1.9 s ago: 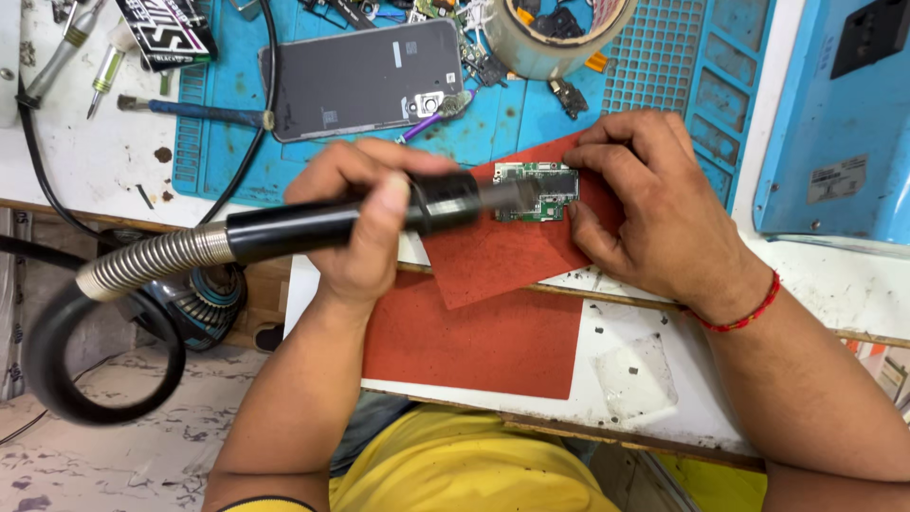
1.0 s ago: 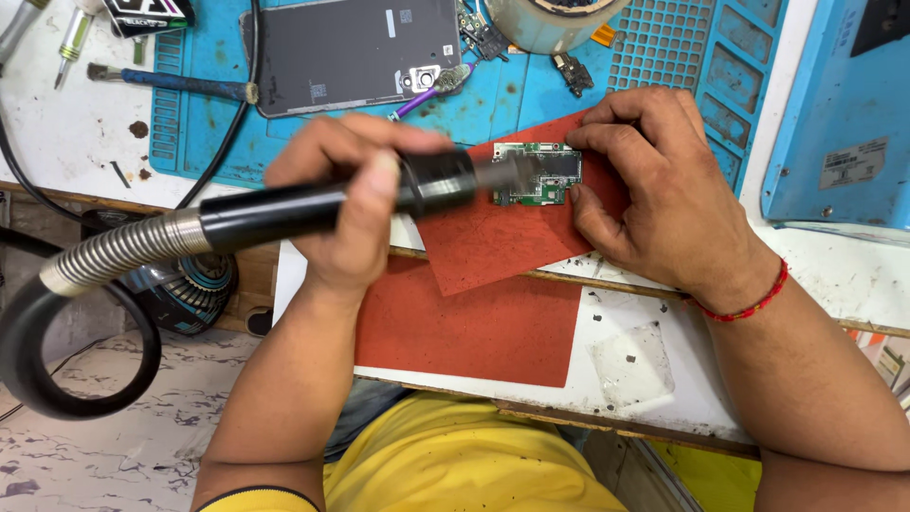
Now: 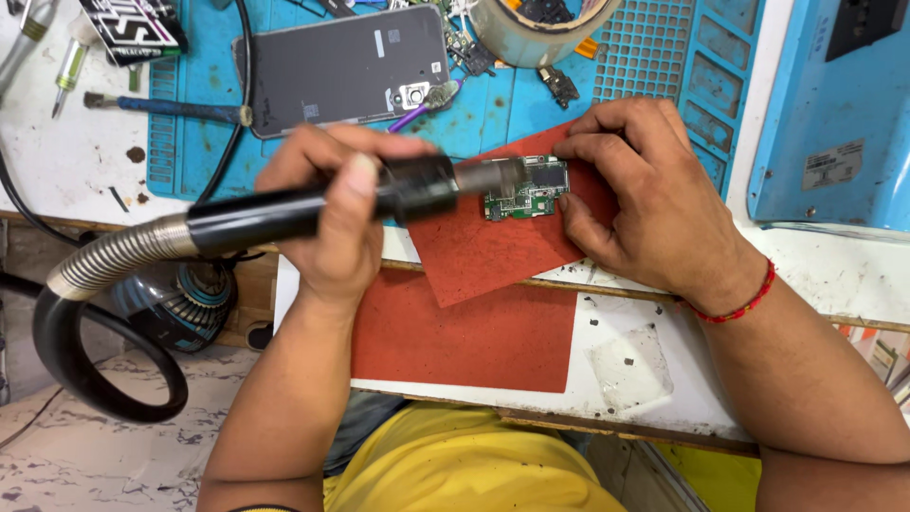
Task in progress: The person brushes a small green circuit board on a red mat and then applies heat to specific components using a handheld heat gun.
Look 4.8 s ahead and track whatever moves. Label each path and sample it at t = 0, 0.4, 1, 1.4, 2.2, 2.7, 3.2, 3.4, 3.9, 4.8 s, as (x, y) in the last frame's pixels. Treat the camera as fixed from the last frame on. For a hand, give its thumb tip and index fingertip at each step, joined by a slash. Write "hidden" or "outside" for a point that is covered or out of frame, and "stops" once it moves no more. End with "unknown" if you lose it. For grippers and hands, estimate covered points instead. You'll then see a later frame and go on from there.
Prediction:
black heat gun with hose: (323, 208) (332, 221) (333, 215) (312, 215) (318, 215) (337, 234) (326, 231) (334, 234) (326, 228) (331, 218)
small green circuit board: (526, 188) (531, 178) (536, 166) (530, 157) (526, 183) (535, 180) (538, 175) stops
left hand: (368, 173)/(364, 187) (379, 192)/(375, 190) (366, 176)/(366, 187) (342, 180)/(356, 192) (343, 176)/(356, 179) (380, 199)/(373, 203) (368, 196)/(365, 194) (382, 203)/(376, 200) (370, 205)/(372, 202) (381, 188)/(370, 190)
right hand: (570, 203)/(565, 151) (568, 200)/(573, 150) (547, 229)/(555, 139) (556, 232)/(541, 148) (557, 232)/(539, 145) (568, 228)/(550, 150) (575, 216)/(560, 144) (579, 214)/(564, 144) (581, 213)/(562, 146) (579, 205)/(558, 142)

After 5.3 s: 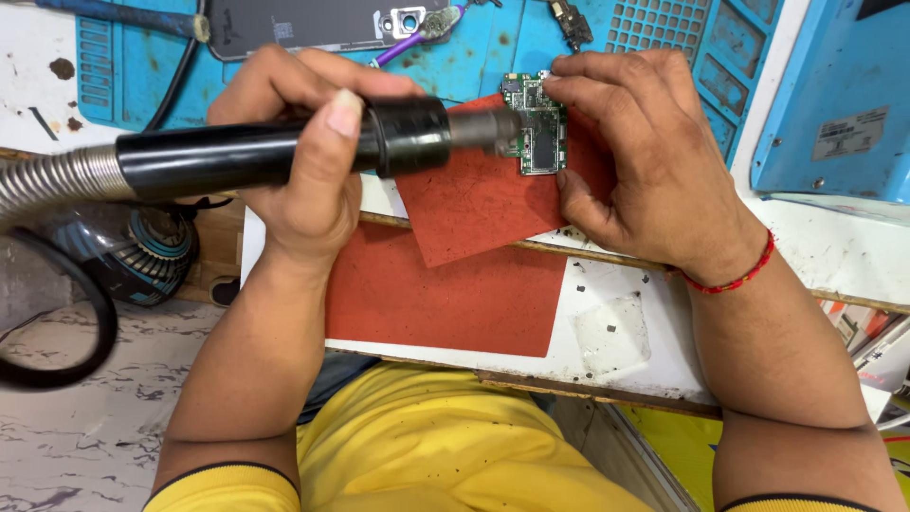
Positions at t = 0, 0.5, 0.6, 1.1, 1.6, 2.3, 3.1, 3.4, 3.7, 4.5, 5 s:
black heat gun with hose: (287, 152) (291, 155) (303, 165) (294, 151) (262, 144) (301, 160) (308, 164) (292, 162) (287, 147) (309, 173) (303, 170)
small green circuit board: (535, 122) (536, 121) (537, 121) (539, 121) (536, 122) (528, 152) (521, 136) (520, 136) (515, 146) (522, 136) (520, 137)
left hand: (355, 112)/(344, 119) (353, 122)/(352, 129) (373, 127)/(356, 126) (364, 116)/(344, 121) (313, 95)/(314, 107) (356, 119)/(344, 116) (370, 118)/(356, 123) (358, 127)/(345, 127) (355, 106)/(347, 110) (375, 130)/(359, 125) (369, 123)/(360, 127)
right hand: (574, 168)/(560, 84) (575, 173)/(557, 85) (577, 168)/(558, 81) (579, 171)/(558, 84) (547, 188)/(571, 74) (571, 164)/(572, 85) (582, 153)/(579, 105) (582, 150)/(576, 106) (583, 155)/(577, 111) (594, 152)/(593, 108) (591, 156)/(590, 116)

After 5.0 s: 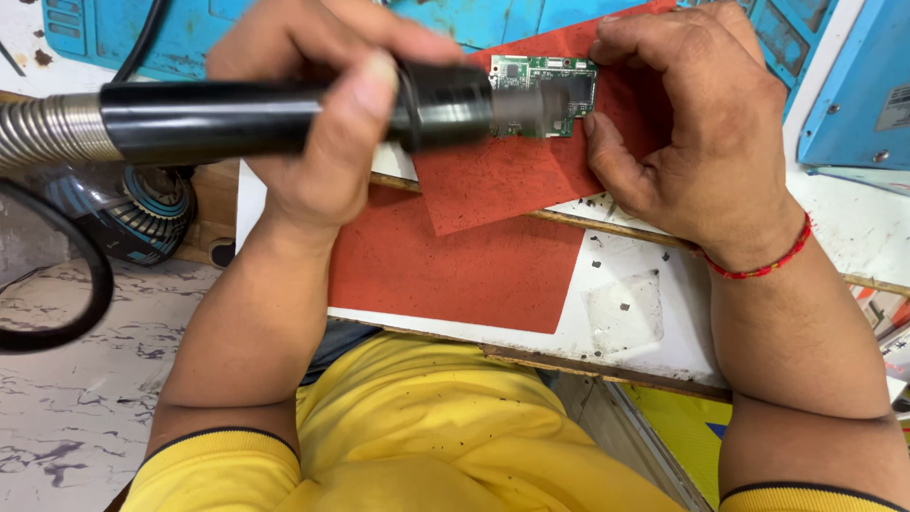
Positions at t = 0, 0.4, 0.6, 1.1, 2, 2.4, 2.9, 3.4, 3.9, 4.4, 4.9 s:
black heat gun with hose: (299, 117) (304, 125) (299, 123) (284, 90) (296, 111) (293, 103) (303, 116) (314, 122) (266, 67) (288, 85) (313, 112)
left hand: (373, 61)/(363, 71) (370, 64)/(355, 66) (357, 66)/(351, 78) (352, 52)/(341, 46) (354, 70)/(343, 73) (337, 32)/(332, 62) (351, 59)/(344, 69) (383, 69)/(370, 74) (323, 15)/(322, 52) (352, 40)/(351, 60) (367, 57)/(355, 67)
right hand: (619, 118)/(624, 69) (632, 122)/(628, 67) (628, 127)/(622, 72) (627, 125)/(620, 75) (616, 119)/(618, 69) (584, 113)/(595, 36) (586, 114)/(595, 33) (597, 105)/(612, 21) (588, 112)/(601, 31) (596, 114)/(612, 39) (597, 117)/(608, 40)

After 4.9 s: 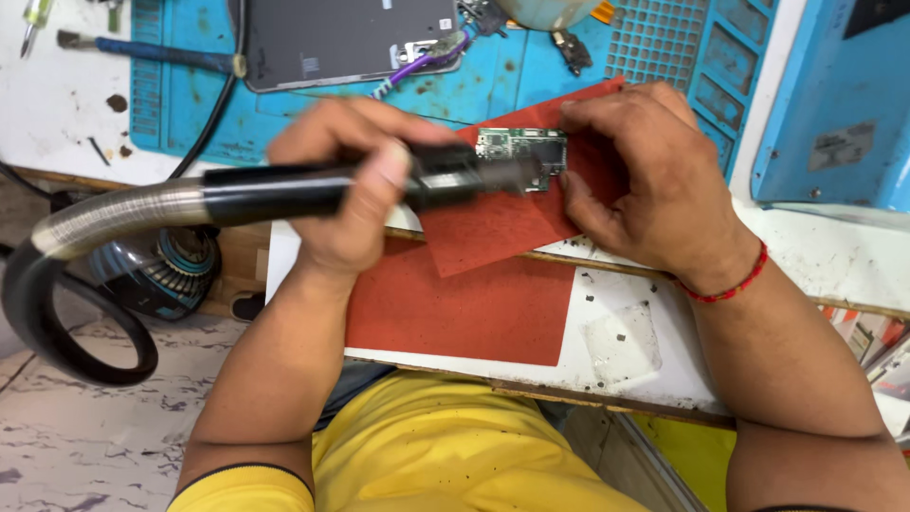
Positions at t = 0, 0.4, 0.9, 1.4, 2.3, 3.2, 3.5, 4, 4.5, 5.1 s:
black heat gun with hose: (341, 189) (317, 167) (319, 172) (318, 177) (346, 188) (327, 176) (349, 200) (340, 186) (332, 178) (329, 191)
left hand: (383, 148)/(373, 152) (366, 136)/(361, 146) (373, 140)/(367, 146) (357, 135)/(358, 153) (399, 156)/(384, 159) (388, 143)/(376, 148) (401, 159)/(387, 158) (396, 157)/(382, 153) (393, 141)/(378, 142) (380, 152)/(369, 145)
right hand: (571, 175)/(572, 120) (575, 174)/(573, 123) (576, 176)/(576, 130) (573, 180)/(575, 127) (575, 184)/(580, 133) (584, 176)/(586, 134) (585, 173)/(586, 133) (584, 175)/(584, 138) (594, 174)/(593, 144) (596, 173)/(595, 140)

